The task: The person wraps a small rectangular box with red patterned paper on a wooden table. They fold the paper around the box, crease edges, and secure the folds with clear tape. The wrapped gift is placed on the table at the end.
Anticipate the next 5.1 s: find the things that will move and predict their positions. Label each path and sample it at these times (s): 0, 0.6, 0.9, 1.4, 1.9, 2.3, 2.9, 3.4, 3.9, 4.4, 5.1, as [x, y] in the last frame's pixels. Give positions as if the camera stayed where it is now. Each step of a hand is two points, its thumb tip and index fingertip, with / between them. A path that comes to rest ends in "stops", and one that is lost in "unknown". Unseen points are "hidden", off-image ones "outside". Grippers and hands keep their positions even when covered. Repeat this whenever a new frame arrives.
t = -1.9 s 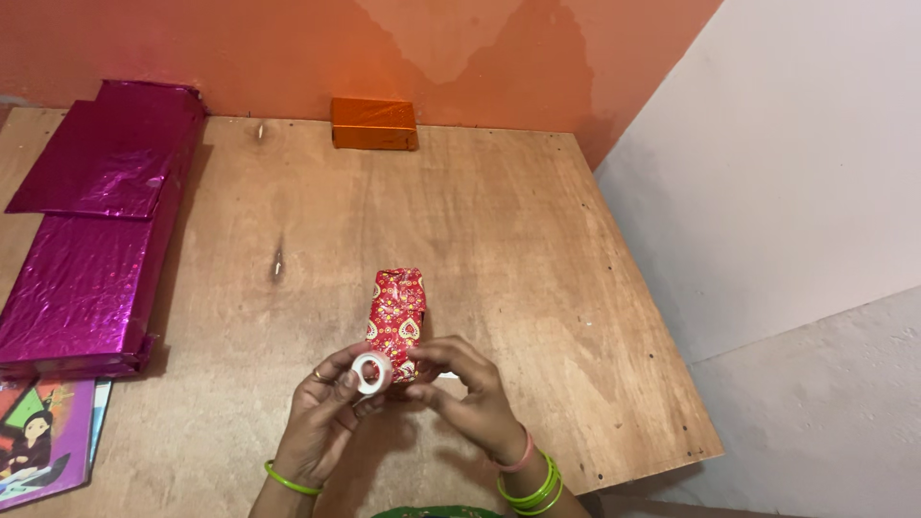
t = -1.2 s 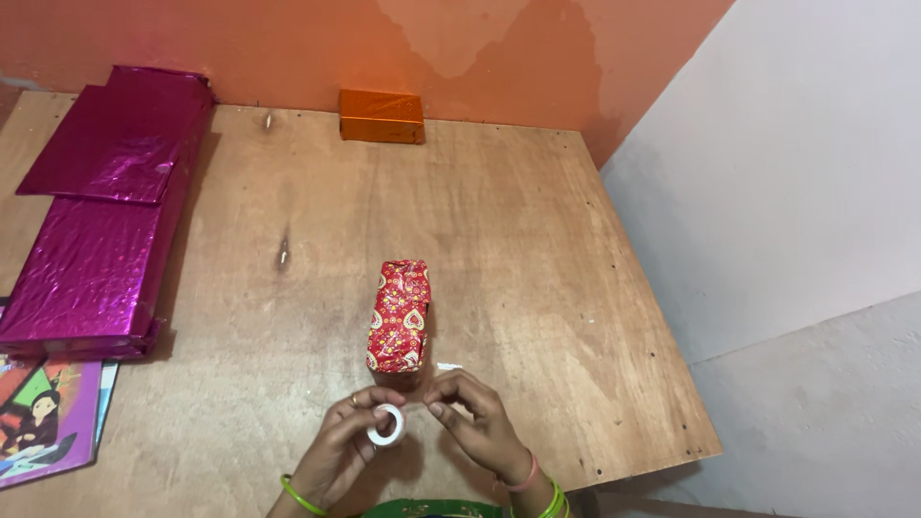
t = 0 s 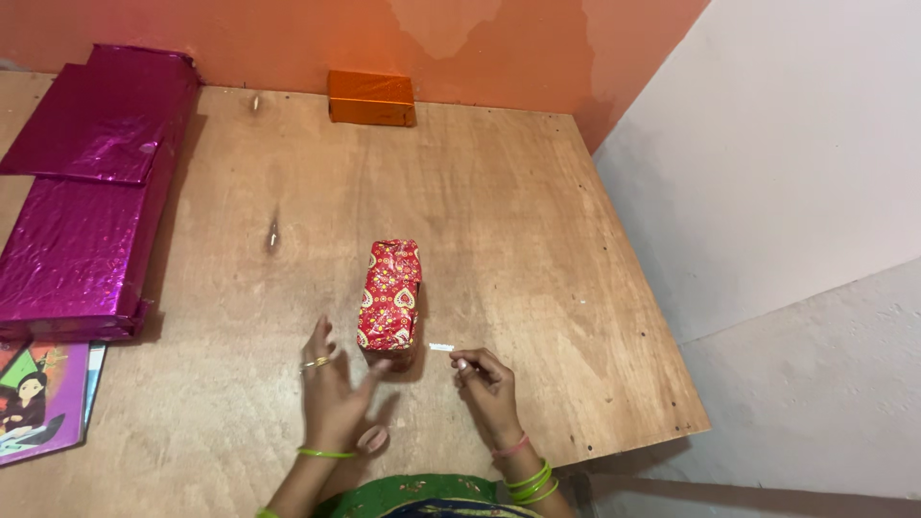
box wrapped in red patterned paper: [390, 298] [376, 299] [383, 310] [378, 329] [374, 310] [375, 307] [377, 315] [380, 318] [378, 314] [379, 322] [374, 329]
left hand: [387, 366]/[326, 317] [329, 334]/[333, 320] [320, 343]/[343, 327] [307, 354]/[343, 338] [318, 353]/[328, 329] [350, 351]/[333, 323] [345, 346]/[338, 332] [341, 348]/[337, 338] [349, 352]/[338, 330] [346, 358]/[322, 324] [316, 357]/[329, 326]
right hand: [458, 362]/[451, 357] [466, 377]/[458, 370] [445, 372]/[451, 347] [447, 372]/[451, 347] [454, 365]/[452, 343] [417, 354]/[417, 332] [413, 337]/[419, 316] [417, 338]/[418, 325] [419, 342]/[415, 327] [420, 345]/[420, 318] [427, 327]/[417, 310]

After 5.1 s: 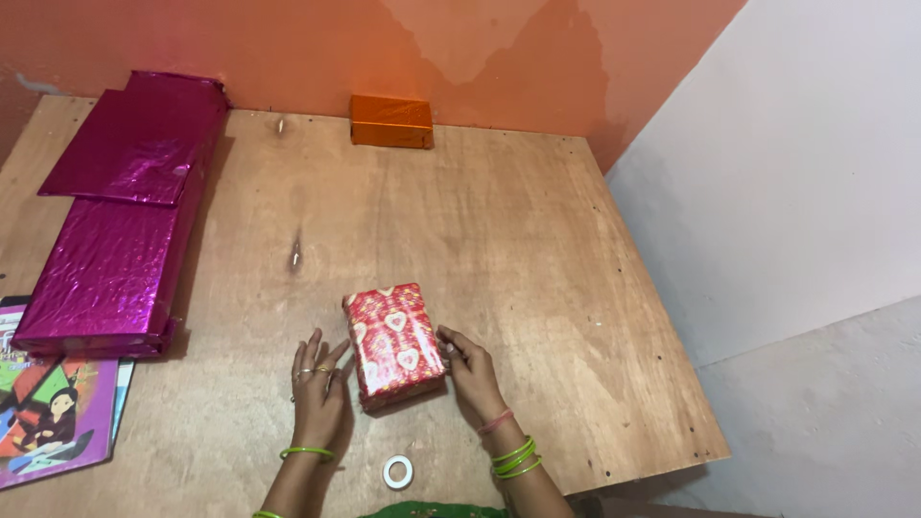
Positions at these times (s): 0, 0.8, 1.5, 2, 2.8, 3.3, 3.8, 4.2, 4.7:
box wrapped in red patterned paper: [394, 345] [391, 339] [393, 344] [395, 348] [399, 331] [397, 316] [401, 306] [404, 328] [405, 327]
left hand: [336, 371]/[350, 341] [359, 346]/[356, 328] [373, 309]/[345, 285] [380, 318]/[361, 300] [396, 428]/[396, 407] [351, 368]/[326, 338] [346, 346]/[345, 327] [342, 361]/[340, 343] [377, 348]/[348, 301]
right hand: [446, 345]/[437, 327] [429, 352]/[430, 329] [411, 307]/[435, 279] [406, 316]/[422, 288] [434, 273]/[434, 252] [473, 287]/[466, 281] [479, 300]/[460, 290] [482, 320]/[466, 314] [431, 353]/[451, 277]

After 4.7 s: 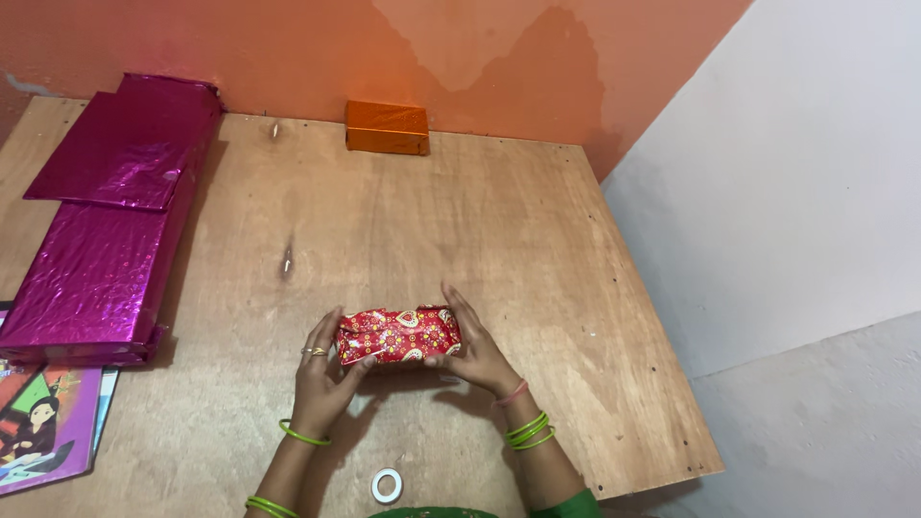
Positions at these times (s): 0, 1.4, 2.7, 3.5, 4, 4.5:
left hand: [370, 358]/[341, 311] [370, 363]/[350, 324] [334, 330]/[325, 324] [364, 346]/[332, 310] stops
right hand: [424, 363]/[445, 286] [430, 364]/[467, 292] [446, 349]/[466, 297] [402, 353]/[420, 306] stops

